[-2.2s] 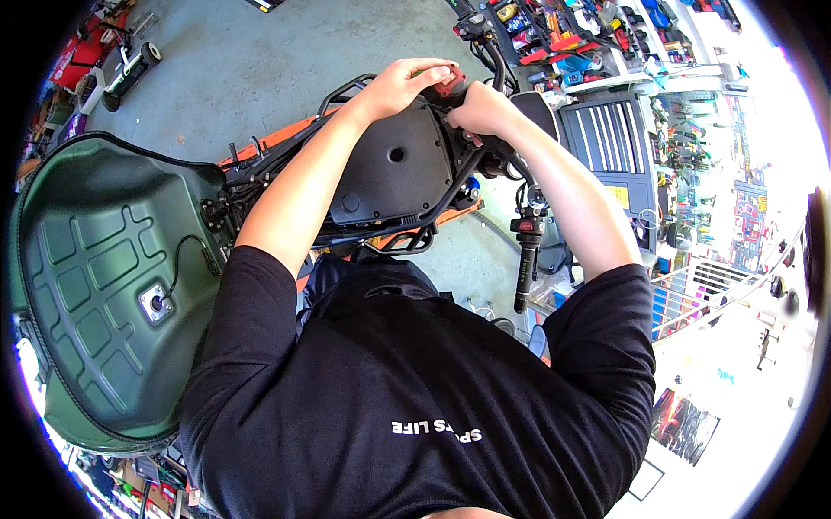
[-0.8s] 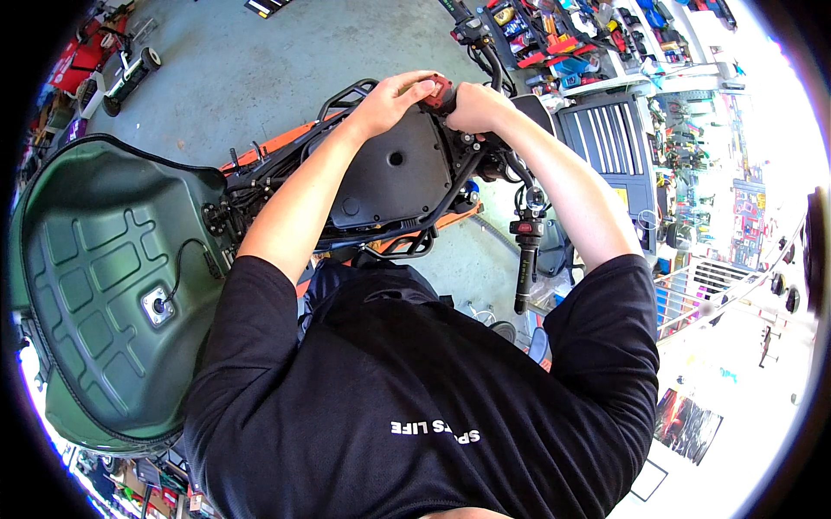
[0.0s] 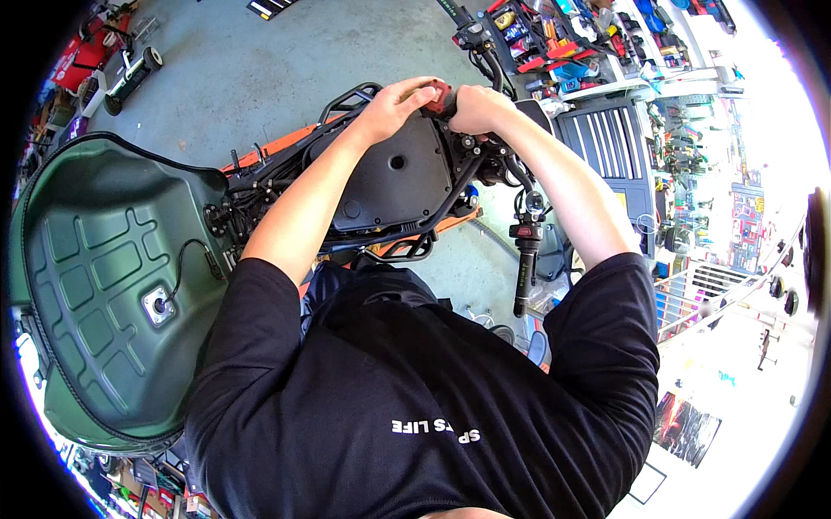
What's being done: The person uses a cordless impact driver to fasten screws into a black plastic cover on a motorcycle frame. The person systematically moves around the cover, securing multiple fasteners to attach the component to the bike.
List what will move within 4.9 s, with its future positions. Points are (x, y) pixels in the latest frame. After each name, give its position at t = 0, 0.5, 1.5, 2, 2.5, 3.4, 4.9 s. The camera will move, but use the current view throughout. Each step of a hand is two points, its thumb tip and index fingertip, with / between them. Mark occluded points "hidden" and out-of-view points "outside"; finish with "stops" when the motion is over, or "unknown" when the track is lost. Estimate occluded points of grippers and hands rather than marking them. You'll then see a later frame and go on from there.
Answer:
red and black cordless impact driver: (441, 101) (437, 98) (431, 232) (422, 231) (420, 227) (386, 235) (372, 218)
left hand: (432, 91)/(438, 84) (398, 85)/(406, 73) (359, 255)/(364, 235) (359, 263)/(364, 245) (358, 259)/(362, 242) (381, 263)/(376, 208) (373, 246)/(371, 201)
right hand: (463, 122)/(469, 119) (462, 119)/(472, 117) (446, 254)/(457, 246) (438, 253)/(450, 244) (436, 251)/(449, 241) (421, 243)/(429, 234) (408, 236)/(431, 234)

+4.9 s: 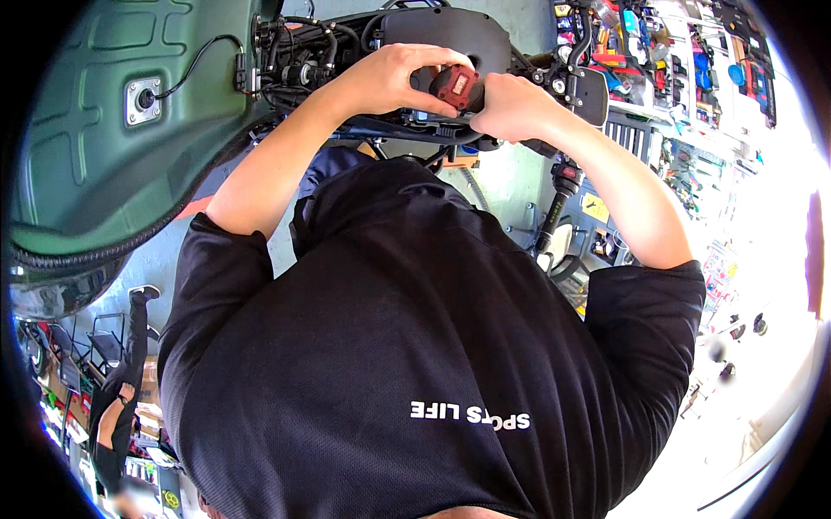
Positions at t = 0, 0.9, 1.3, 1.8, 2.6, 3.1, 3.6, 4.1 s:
red and black cordless impact driver: (456, 88) (461, 92) (460, 96) (458, 98) (455, 101) (456, 103) (471, 95) (543, 141)
left hand: (449, 114)/(466, 70) (451, 120)/(474, 73) (449, 125)/(474, 79) (447, 124)/(469, 80) (444, 124)/(469, 82) (445, 126)/(469, 84) (461, 125)/(490, 70) (462, 81)/(472, 64)
right hand: (482, 122)/(505, 130) (481, 126)/(505, 134) (486, 129)/(501, 132) (483, 129)/(499, 132) (478, 129)/(498, 133) (478, 131)/(496, 128) (493, 130)/(509, 122) (544, 169)/(549, 164)

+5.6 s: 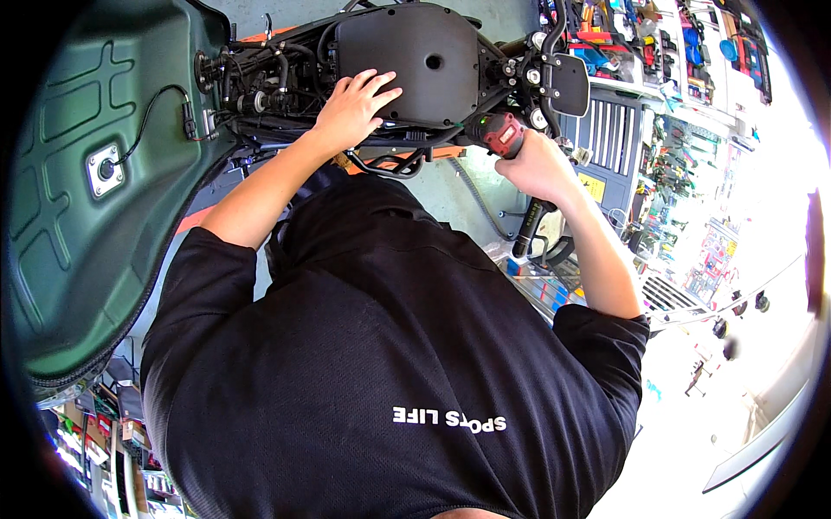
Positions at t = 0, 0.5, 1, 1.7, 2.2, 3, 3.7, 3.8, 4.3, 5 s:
red and black cordless impact driver: (497, 134) (486, 143) (487, 121) (486, 121) (483, 114) (488, 129) (484, 130) (484, 130) (481, 129) (475, 138)
left hand: (378, 117)/(399, 87) (462, 165)/(489, 107) (474, 139)/(501, 103) (469, 139)/(499, 107) (468, 135)/(499, 100) (469, 147)/(502, 112) (466, 147)/(497, 115) (465, 147)/(496, 115) (463, 147)/(492, 116) (461, 159)/(490, 121)
right hand: (506, 164)/(513, 156) (499, 172)/(511, 166) (499, 152)/(509, 155) (491, 155)/(501, 156) (488, 151)/(499, 153) (490, 161)/(498, 160) (489, 157)/(498, 157) (489, 157)/(499, 158) (489, 158)/(503, 161) (488, 165)/(494, 160)

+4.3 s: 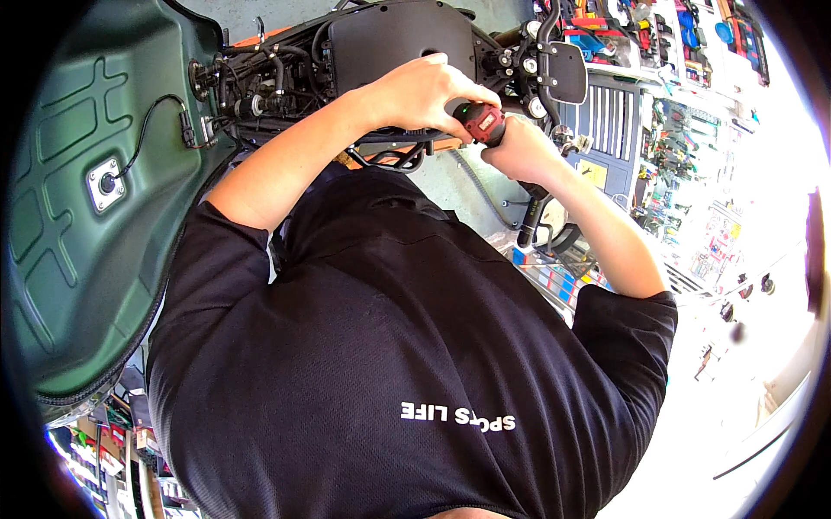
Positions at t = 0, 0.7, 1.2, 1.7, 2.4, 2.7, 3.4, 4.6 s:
red and black cordless impact driver: (480, 122) (474, 130) (480, 134) (538, 131) (496, 196) (520, 187) (570, 71) outside
left hand: (463, 140)/(491, 108) (462, 153)/(489, 114) (433, 144)/(447, 94) (353, 141)/(360, 101) (397, 73)/(398, 41) (420, 51)/(425, 17) (380, 67)/(382, 43) (373, 62)/(375, 39)
right hand: (490, 150)/(504, 153) (489, 157)/(495, 152) (502, 160)/(504, 151) (514, 163)/(513, 146) (475, 216)/(478, 203) (501, 203)/(503, 194) (561, 100)/(566, 104) (498, 18)/(510, 26)

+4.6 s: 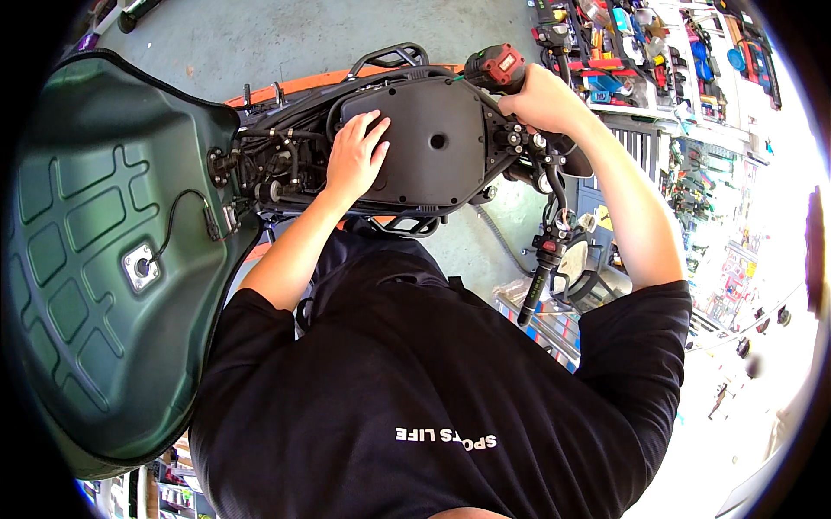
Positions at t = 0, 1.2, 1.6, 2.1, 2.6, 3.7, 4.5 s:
red and black cordless impact driver: (496, 70) (489, 65) (487, 63) (487, 62) (484, 62) (485, 56) (494, 30)
right hand: (505, 106)/(517, 110) (505, 99)/(516, 100) (504, 98)/(517, 98) (504, 98)/(516, 97) (500, 96)/(515, 97) (501, 92)/(512, 92) (512, 62)/(518, 62)

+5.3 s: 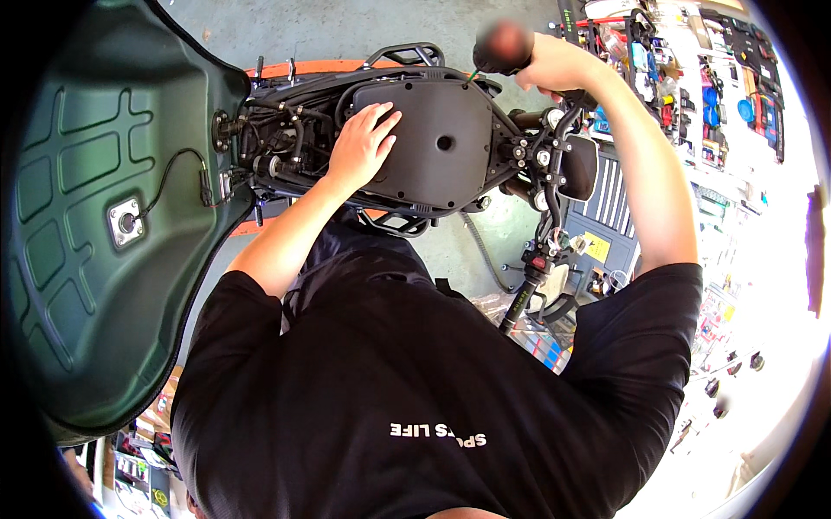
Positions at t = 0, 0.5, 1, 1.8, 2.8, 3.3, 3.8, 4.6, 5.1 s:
red and black cordless impact driver: (503, 49) (485, 65) (493, 67) (493, 73) (490, 73) (490, 73) (489, 72) (569, 220) (533, 171)
left hand: (392, 138)/(399, 114) (462, 72)/(463, 38) (509, 75)/(516, 55) (505, 80)/(511, 58) (503, 81)/(507, 58) (502, 83)/(508, 59) (499, 76)/(506, 43) (397, 198)/(413, 145) (392, 199)/(419, 146)
right hand: (523, 82)/(530, 79) (509, 95)/(516, 93) (513, 97)/(515, 97) (515, 104)/(517, 103) (514, 107)/(516, 109) (517, 106)/(519, 107) (508, 99)/(512, 96) (553, 247)/(557, 239) (525, 203)/(532, 203)

